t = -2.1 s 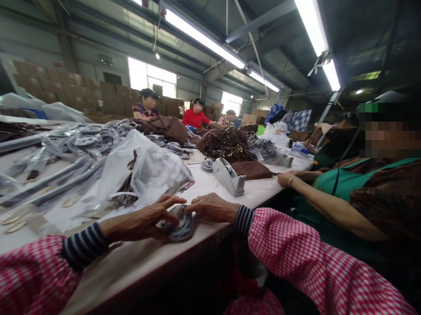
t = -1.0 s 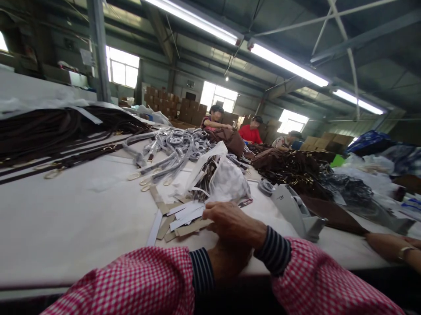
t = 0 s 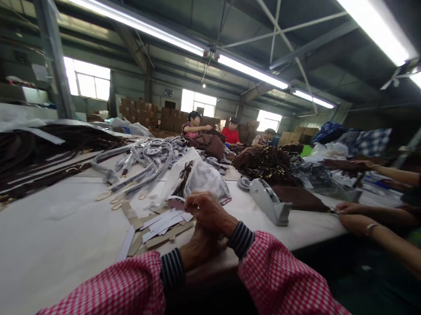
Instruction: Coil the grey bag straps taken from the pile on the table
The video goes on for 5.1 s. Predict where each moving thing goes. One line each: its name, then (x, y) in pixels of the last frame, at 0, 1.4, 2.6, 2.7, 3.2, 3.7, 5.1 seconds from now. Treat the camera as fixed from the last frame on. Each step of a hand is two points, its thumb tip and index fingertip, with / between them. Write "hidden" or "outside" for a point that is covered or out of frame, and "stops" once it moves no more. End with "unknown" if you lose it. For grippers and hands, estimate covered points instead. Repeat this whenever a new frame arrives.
grey bag strap: hidden (242, 219) (233, 225) (233, 226) (234, 227) (240, 230) (226, 209)
white cardboard strip: (178, 199) (248, 239) (239, 233) (240, 232) (240, 233) (238, 230) (231, 202)
right hand: (187, 211)/(187, 212) (250, 237)/(242, 229) (241, 230)/(240, 228) (241, 230)/(240, 226) (239, 229)/(238, 229) (238, 229)/(236, 230) (241, 224)/(231, 199)

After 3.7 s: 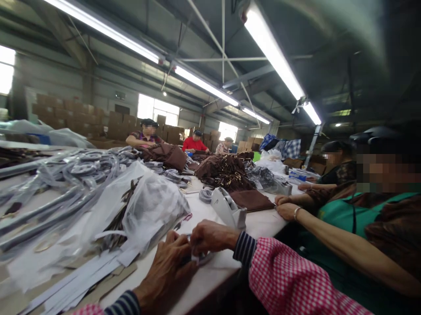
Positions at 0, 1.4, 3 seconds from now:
grey bag strap: (199, 252) (181, 232) (188, 219)
white cardboard strip: (196, 254) (186, 222) (191, 217)
left hand: (200, 259)/(199, 257) (188, 224)/(184, 237) (188, 220)/(185, 230)
right hand: (196, 252)/(194, 254) (199, 245)/(187, 218) (243, 217)/(250, 224)

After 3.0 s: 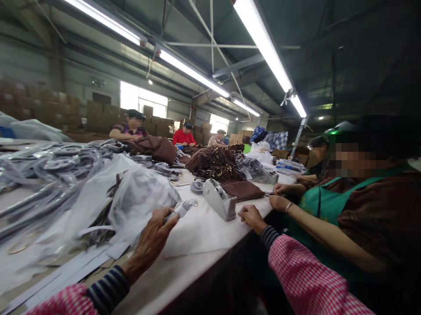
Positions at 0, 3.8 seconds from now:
right hand: (233, 208)/(239, 214) (147, 199)/(146, 206)

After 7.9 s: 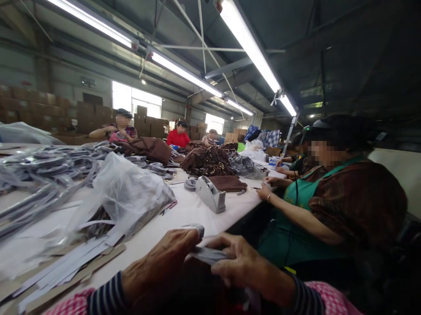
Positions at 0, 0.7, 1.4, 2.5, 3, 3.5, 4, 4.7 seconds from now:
grey bag strap: (204, 251) (185, 207) (207, 233) (173, 204) (190, 231) (177, 244) (177, 248) (177, 248)
left hand: (205, 247)/(199, 258) (182, 179)/(191, 182) (209, 215)/(208, 250) (170, 182)/(184, 190) (197, 251)/(190, 253) (187, 258)/(168, 257) (185, 262)/(172, 257) (174, 265)/(172, 261)
right hand: (209, 269)/(205, 256) (189, 241)/(184, 259) (216, 211)/(210, 206) (169, 265)/(168, 263) (191, 274)/(192, 245) (196, 237)/(200, 237) (188, 239)/(180, 243) (187, 245)/(179, 246)

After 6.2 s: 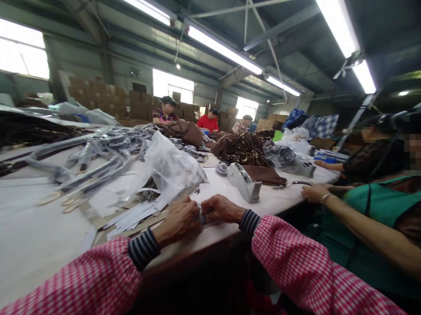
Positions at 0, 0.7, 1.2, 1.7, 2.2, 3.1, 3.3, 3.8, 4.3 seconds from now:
grey bag strap: (201, 215) hidden hidden (194, 197) (205, 202) (209, 210) stops
white cardboard strip: hidden hidden (135, 228) (202, 180) (222, 227) (211, 214) (212, 215) (212, 218) (207, 208)
left hand: (200, 221)/(197, 224) (203, 224)/(206, 206) unknown
right hand: (207, 221)/(205, 219) (160, 215)/(160, 214) (156, 221)/(155, 223) (186, 184)/(189, 188) (214, 214)/(213, 223) (216, 223)/(209, 226) (214, 217)/(214, 218) (214, 217)/(210, 216) (210, 217)/(211, 213)

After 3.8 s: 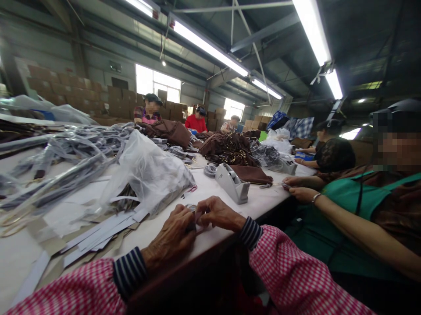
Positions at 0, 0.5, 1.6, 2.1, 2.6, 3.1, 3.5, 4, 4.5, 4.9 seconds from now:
grey bag strap: (192, 218) (192, 218) (195, 220) (193, 221) (190, 219) (193, 218) (189, 213) (184, 209) (178, 209) (180, 207)
white cardboard strip: (199, 226) (194, 215) hidden hidden hidden (194, 222) (192, 215) (189, 205) (186, 204) (188, 202)
right hand: (202, 224)/(197, 223) (197, 224)/(198, 220) (200, 221)/(199, 224) (197, 227)/(198, 225) (196, 226)/(197, 225) (203, 233)/(194, 228) (197, 219)/(190, 206) (191, 212)/(187, 199) (186, 210)/(186, 204) (185, 214)/(185, 201)

